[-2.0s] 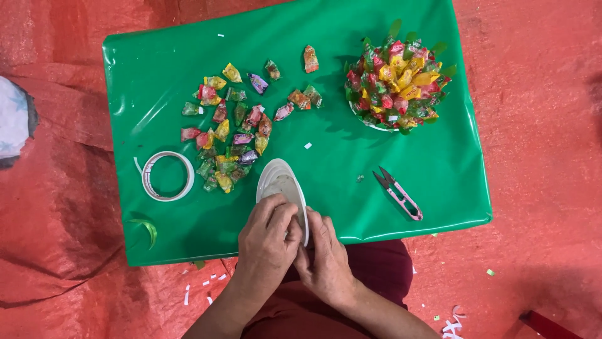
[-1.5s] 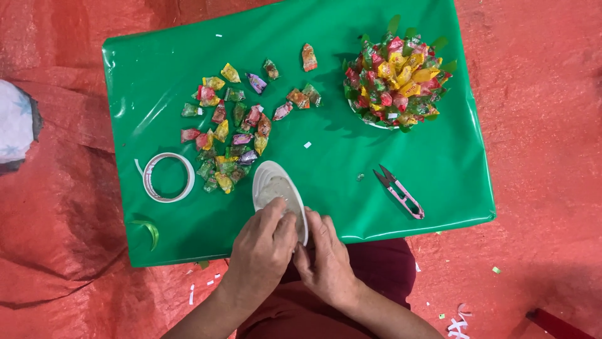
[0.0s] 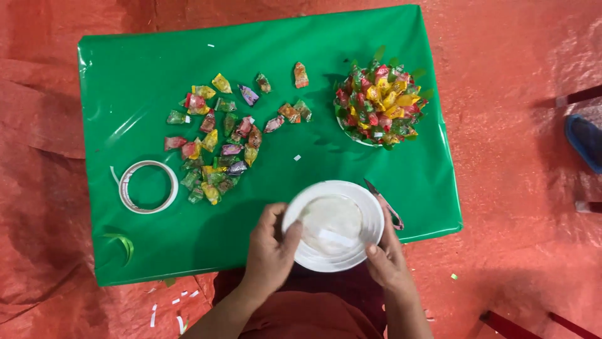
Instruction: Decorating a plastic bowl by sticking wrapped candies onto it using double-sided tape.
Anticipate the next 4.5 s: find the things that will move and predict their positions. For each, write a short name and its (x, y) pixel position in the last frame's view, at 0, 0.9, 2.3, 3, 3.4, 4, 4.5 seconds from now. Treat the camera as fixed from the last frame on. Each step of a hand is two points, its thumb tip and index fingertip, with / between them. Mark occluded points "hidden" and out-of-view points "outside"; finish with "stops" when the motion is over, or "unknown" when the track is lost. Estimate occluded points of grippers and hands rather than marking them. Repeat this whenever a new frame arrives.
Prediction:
white plastic bowl: (332, 226) (298, 218) (289, 218) (287, 217) stops
left hand: (299, 226)/(292, 209) (302, 246)/(302, 239) (293, 240)/(296, 236) (295, 243)/(294, 236) (293, 241)/(294, 235) (293, 250)/(294, 242) (293, 242)/(296, 236)
right hand: (365, 250)/(374, 201) (310, 266)/(325, 223) (307, 263)/(316, 225) (303, 263)/(313, 226) (305, 261)/(312, 225) (302, 262)/(312, 227) (312, 253)/(321, 217)

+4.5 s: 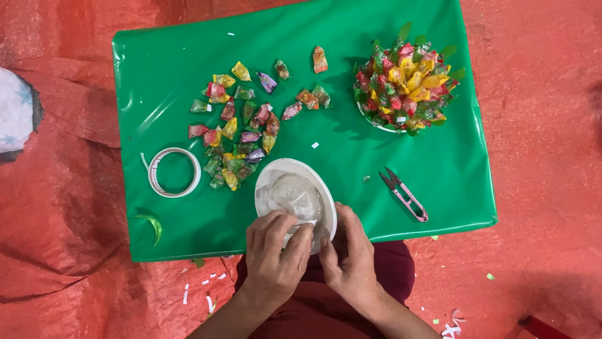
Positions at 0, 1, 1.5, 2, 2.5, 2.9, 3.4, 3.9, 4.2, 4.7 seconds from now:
white plastic bowl: (295, 204) (295, 192) (312, 215) (348, 214) (348, 221) (338, 218) (320, 207) (317, 201) (320, 201) (325, 204)
pink thread snips: (404, 195) (404, 195) (404, 195) (404, 195) (404, 195) (404, 195) (414, 186) (425, 205) (367, 241) (348, 236)
left hand: (305, 230)/(308, 224) (301, 206)/(303, 203) (307, 213)/(294, 162) (318, 226)/(324, 220) (325, 238)/(331, 225) (310, 231)/(318, 204) (303, 222)/(303, 198) (303, 223)/(301, 193) (311, 225)/(307, 195) (319, 231)/(312, 199)
right hand: (326, 242)/(335, 206) (324, 223)/(327, 196) (355, 224)/(332, 196) (372, 216)/(368, 200) (343, 230)/(336, 207) (357, 244)/(349, 228) (417, 207)/(414, 193) (433, 214)/(426, 197) (362, 255)/(364, 231) (346, 245)/(354, 225)

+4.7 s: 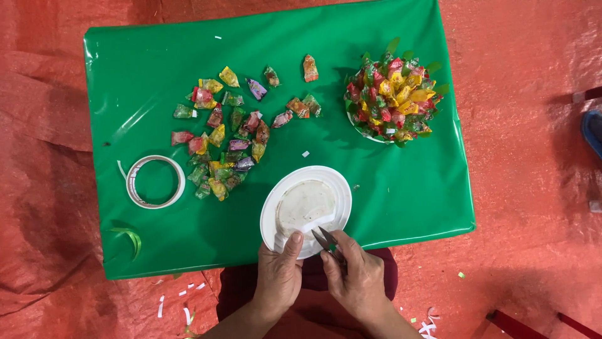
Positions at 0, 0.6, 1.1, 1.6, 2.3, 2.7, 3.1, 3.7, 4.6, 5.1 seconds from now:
white plastic bowl: (306, 212) (310, 210) (309, 209) (315, 210) (313, 205) (302, 207) (305, 213) (305, 209) (314, 226) (315, 233)
pink thread snips: (329, 244) (326, 235) (324, 233) (335, 234) (387, 202) (415, 186) stops
left hand: (300, 240)/(292, 206) (308, 240)/(295, 206) (309, 239)/(296, 207) (313, 239)/(302, 207) (298, 230)/(296, 203) (288, 230)/(289, 203) (298, 240)/(290, 209) (283, 233)/(282, 204) (301, 244)/(294, 236) (298, 248)/(294, 238)
right hand: (326, 252)/(334, 232) (327, 244)/(334, 225) (332, 244)/(334, 222) (337, 243)/(344, 225) (390, 222)/(397, 204) (405, 196)/(419, 177) (317, 236)/(322, 222) (332, 236)/(357, 201) (334, 252)/(355, 210) (335, 258)/(354, 216)

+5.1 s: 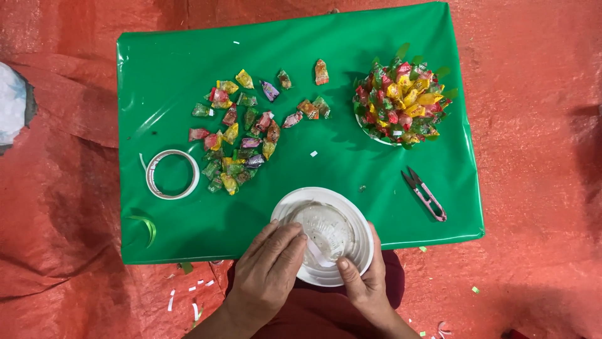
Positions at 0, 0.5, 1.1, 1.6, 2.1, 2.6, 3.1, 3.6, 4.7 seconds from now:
left hand: (304, 248)/(301, 237) (301, 249)/(300, 235) (296, 247)/(298, 238) (297, 251)/(298, 237) (296, 250)/(298, 237) (294, 250)/(295, 239) (288, 248)/(288, 247) (297, 250)/(298, 243) (293, 247)/(292, 247)
right hand: (341, 262)/(361, 221) (337, 265)/(356, 223) (335, 270)/(350, 230) (337, 269)/(352, 230) (342, 261)/(359, 221) (336, 266)/(355, 227) (341, 267)/(358, 225) (338, 269)/(352, 234) (335, 271)/(352, 234)

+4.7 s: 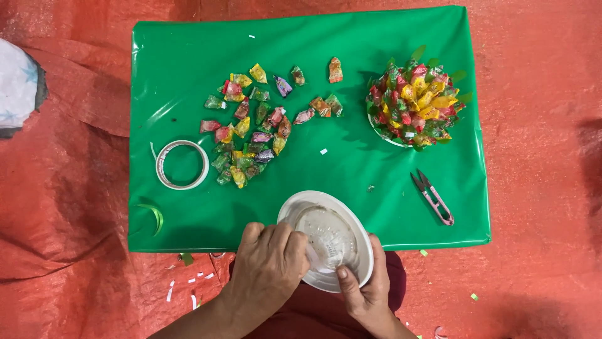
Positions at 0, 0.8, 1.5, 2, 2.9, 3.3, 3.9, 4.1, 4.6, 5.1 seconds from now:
white plastic bowl: (325, 241) (328, 242) (370, 229) (363, 232) (347, 237) stops
white tape backing strip: hidden (284, 241) (163, 246) hidden hidden hidden hidden hidden hidden hidden
left hand: (300, 243)/(299, 242) (293, 251)/(294, 235) (153, 257)/(154, 255) (143, 259)/(119, 242) (323, 256)/(330, 227) (329, 257)/(329, 224) (330, 261)/(331, 228) (330, 260)/(329, 226) (329, 260)/(329, 229) (329, 262)/(325, 231)
right hand: (340, 270)/(359, 234) (350, 263)/(368, 223) (388, 245)/(393, 211) (377, 236)/(378, 199) (360, 253)/(360, 245) (360, 246)/(361, 241) (363, 248)/(361, 241) stops

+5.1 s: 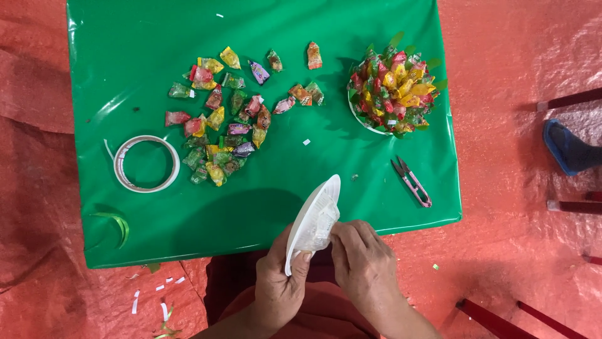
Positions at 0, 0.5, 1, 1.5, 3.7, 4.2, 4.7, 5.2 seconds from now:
white plastic bowl: (313, 223) (308, 223) (309, 226) (310, 223) (299, 189) stops
left hand: (308, 256)/(302, 225) (304, 255)/(293, 224) (308, 258)/(292, 229) (301, 254)/(298, 223) (228, 285)/(233, 283) (216, 291)/(227, 278) (111, 221)/(92, 203) (112, 171)/(98, 177)

